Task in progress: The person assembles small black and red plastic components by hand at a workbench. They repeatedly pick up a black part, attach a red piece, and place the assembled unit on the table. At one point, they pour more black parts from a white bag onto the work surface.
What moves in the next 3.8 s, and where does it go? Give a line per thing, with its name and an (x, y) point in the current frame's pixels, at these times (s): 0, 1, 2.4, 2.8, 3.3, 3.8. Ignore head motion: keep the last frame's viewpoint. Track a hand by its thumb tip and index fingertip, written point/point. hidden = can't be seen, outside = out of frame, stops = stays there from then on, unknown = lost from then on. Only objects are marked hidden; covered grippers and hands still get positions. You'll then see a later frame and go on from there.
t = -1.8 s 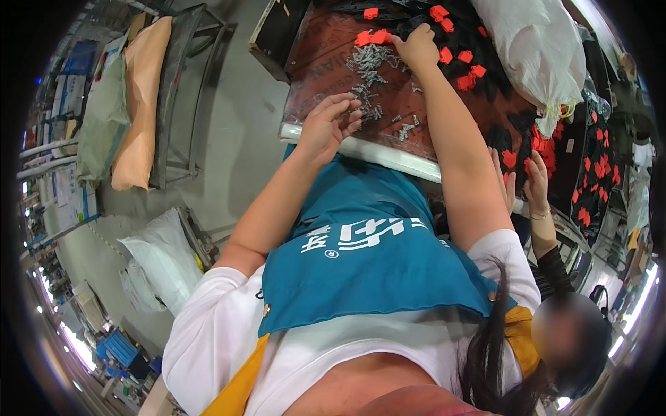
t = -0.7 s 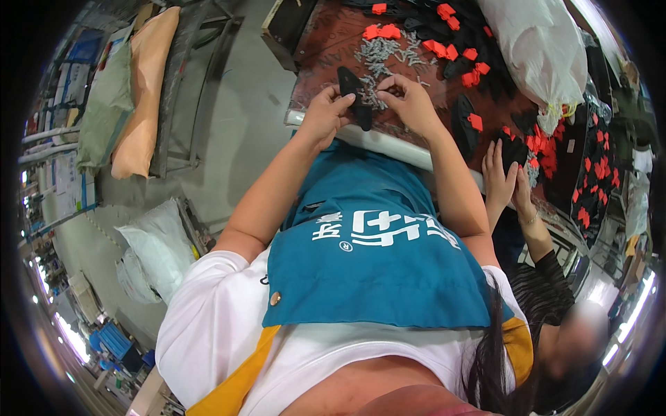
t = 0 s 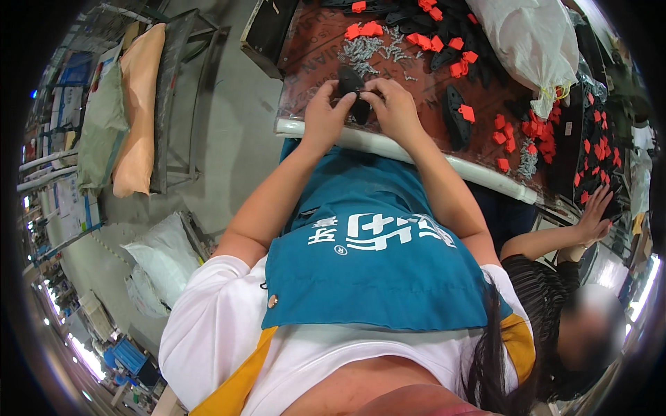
black plastic base: (354, 92) (347, 80) (413, 95) (456, 104) (496, 132) (496, 132)
red plastic clip: (370, 29) (378, 77) (421, 100) (467, 110) (505, 134) (505, 134)
left hand: (352, 94)/(349, 88) (347, 82)/(344, 74) (380, 108)/(384, 99) (365, 104)/(369, 97) (347, 101)/(351, 96) (355, 100)/(361, 96)
right hand: (366, 95)/(368, 90) (381, 80)/(378, 72) (406, 109)/(425, 95) (451, 112)/(478, 105) (448, 55)/(442, 52) (446, 72)/(440, 59)

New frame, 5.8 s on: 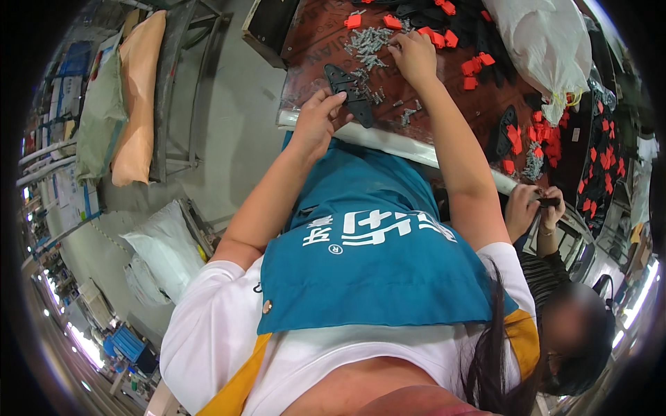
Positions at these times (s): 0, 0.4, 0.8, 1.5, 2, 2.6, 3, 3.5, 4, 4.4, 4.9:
black plastic base: (349, 96) (361, 92) (375, 99) (382, 97) (371, 92) (380, 100) (372, 94) (375, 96) (376, 96) (384, 100) (386, 97)
red plastic clip: hidden hidden hidden hidden (465, 60) (444, 86) (421, 98) (415, 98) (414, 98) (408, 105) (412, 100)
red plastic clip: hidden hidden hidden (471, 84) (451, 69) (432, 115) hidden hidden hidden hidden hidden
small metal spring: hidden (372, 88) (381, 97) (389, 97) (380, 91) (391, 97) (385, 89) (389, 91) (389, 91) hidden hidden
left hand: (342, 92)/(342, 93) (359, 91)/(359, 87) (372, 101)/(371, 91) (383, 105)/(378, 95) (372, 94)/(370, 85) (377, 98)/(377, 89) (370, 92)/(371, 81) (375, 94)/(373, 84) (376, 96)/(374, 86) (383, 104)/(385, 92) (383, 100)/(386, 83)
right hand: (394, 49)/(397, 44) (380, 91)/(381, 88) (392, 97)/(389, 93) (394, 97)/(392, 99) (443, 63)/(462, 51) (442, 80)/(440, 64) (419, 90)/(418, 76) (420, 93)/(437, 66) (413, 99)/(415, 81) (408, 105)/(409, 86) (409, 99)/(412, 81)

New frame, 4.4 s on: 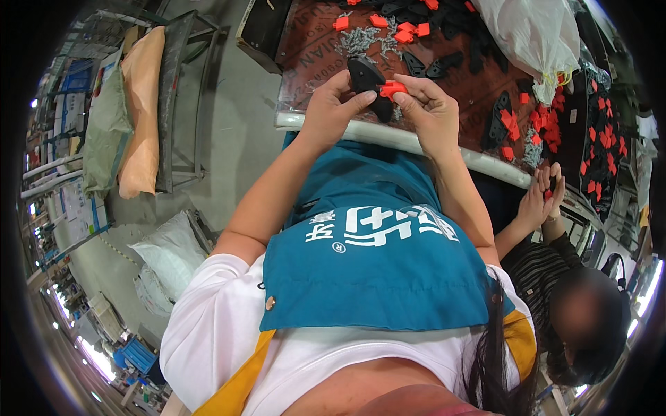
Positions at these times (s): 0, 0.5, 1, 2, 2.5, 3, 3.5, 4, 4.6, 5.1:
black plastic base: (370, 88) (372, 85) (370, 90) (466, 101) stops
black plastic base: (414, 64) (414, 64) (414, 64) (414, 64) (420, 67) (357, 95) (340, 98) (364, 83) (381, 89) (378, 96)
red plastic clip: (392, 89) (395, 84) (391, 91) (472, 105) stops
left hand: (373, 95)/(374, 84) (373, 92)/(374, 76) (370, 94)/(373, 78) (365, 95)/(370, 88) (352, 93)/(358, 89) (357, 91)/(361, 88) (348, 96)/(348, 90) (381, 94)/(379, 84) (385, 91)/(385, 91) (382, 84)/(383, 88)
right hand: (397, 94)/(396, 77) (397, 88)/(399, 72) (391, 94)/(393, 78) (459, 106)/(479, 103) (424, 91)/(434, 78) (382, 116)/(387, 105) (393, 97)/(391, 91) (391, 85)/(385, 80) (393, 91)/(404, 86) (391, 93)/(402, 101)

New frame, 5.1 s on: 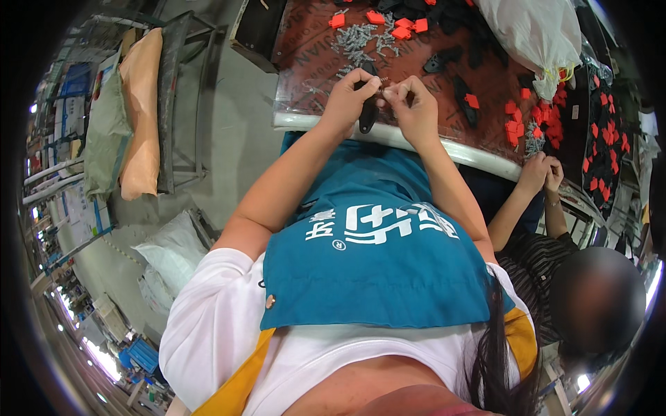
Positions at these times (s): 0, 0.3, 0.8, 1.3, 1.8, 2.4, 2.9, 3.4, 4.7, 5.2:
black plastic base: (443, 59) (443, 59) (443, 59) (443, 59) (443, 59) (443, 59) (443, 59) (443, 59) (440, 60) (399, 81)
red plastic clip: (414, 85) (414, 85) (414, 85) (414, 85) (416, 83) (401, 81) (394, 89) (388, 100) (474, 100) (474, 100)
left hand: (379, 82)/(381, 85) (374, 90)/(376, 69) (371, 93)/(353, 48) (371, 103)/(364, 59) (361, 89)/(359, 78) (366, 85)/(363, 75) (370, 91)/(368, 76) (374, 98)/(375, 82) (353, 85)/(352, 75) (381, 95)/(383, 84)
right hand: (389, 90)/(400, 98) (410, 86)/(410, 79) (396, 91)/(392, 88) (388, 100)/(387, 98) (411, 84)/(417, 76) (407, 85)/(406, 72) (398, 95)/(395, 82) (389, 105)/(388, 93) (439, 73)/(438, 54) (411, 89)/(408, 63)

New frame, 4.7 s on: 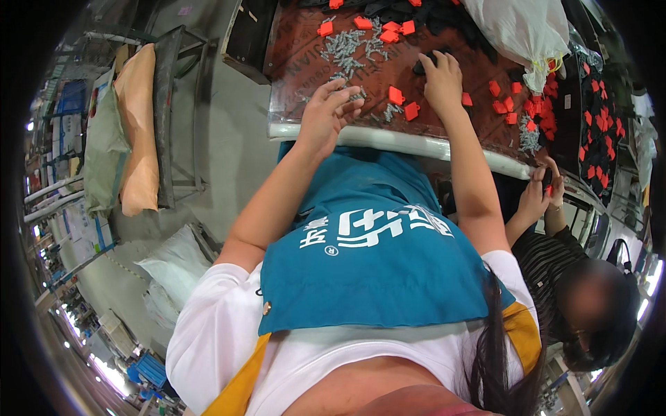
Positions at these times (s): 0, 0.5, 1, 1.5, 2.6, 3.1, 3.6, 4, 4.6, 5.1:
black plastic base: (430, 61) (390, 85) (343, 111) (351, 104) (320, 88) (336, 84) (345, 88) (346, 94) (343, 82) (384, 83)
red plastic clip: (362, 23) (362, 23) (362, 23) (362, 23) hidden (363, 76) (364, 88) (369, 96) (350, 73) (395, 80)
small metal spring: hidden hidden hidden (362, 100) (333, 84) (349, 79) hidden hidden hidden hidden
left hand: (344, 92)/(343, 82) (372, 100)/(374, 88) (341, 106)/(344, 99) (349, 101)/(347, 94) (320, 84)/(317, 83) (337, 84)/(331, 78) (346, 93)/(343, 78) (345, 100)/(346, 83) (339, 82)/(340, 76) (343, 91)/(350, 84)
right hand: (429, 74)/(427, 55) (401, 92)/(397, 66) (374, 115)/(377, 110) (369, 104)/(367, 98) (364, 26)/(365, 24) (367, 76)/(363, 65) (367, 88)/(362, 74) (368, 99)/(362, 79) (352, 97)/(368, 60) (390, 96)/(406, 75)

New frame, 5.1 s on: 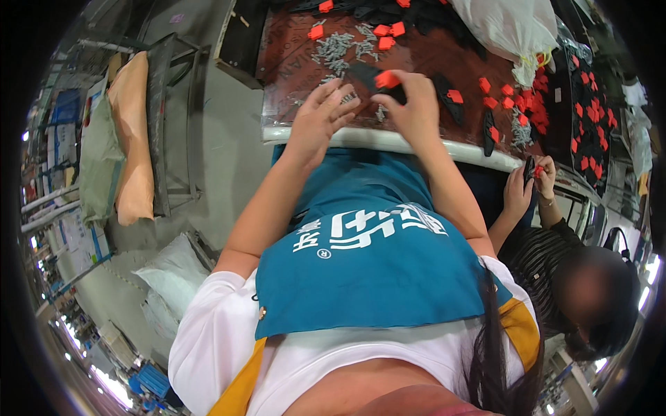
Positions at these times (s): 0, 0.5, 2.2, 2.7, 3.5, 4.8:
black plastic base: (375, 83) (447, 91) (448, 96) stops
black plastic base: hidden hidden (326, 115) (346, 108) (349, 100) (326, 95)
red plastic clip: (386, 80) (456, 94) stops
small metal spring: hidden hidden hidden (360, 95) (354, 90) (337, 90)
left hand: (335, 92)/(341, 86) (328, 91)/(333, 81) (324, 104)/(326, 100) (357, 104)/(349, 74) (350, 89)/(356, 79) (319, 93)/(315, 84)
right hand: (382, 97)/(397, 75) (440, 88)/(466, 77) (363, 105)/(361, 91) (365, 93)/(364, 94) (378, 86)/(379, 83) (360, 79)/(355, 66)

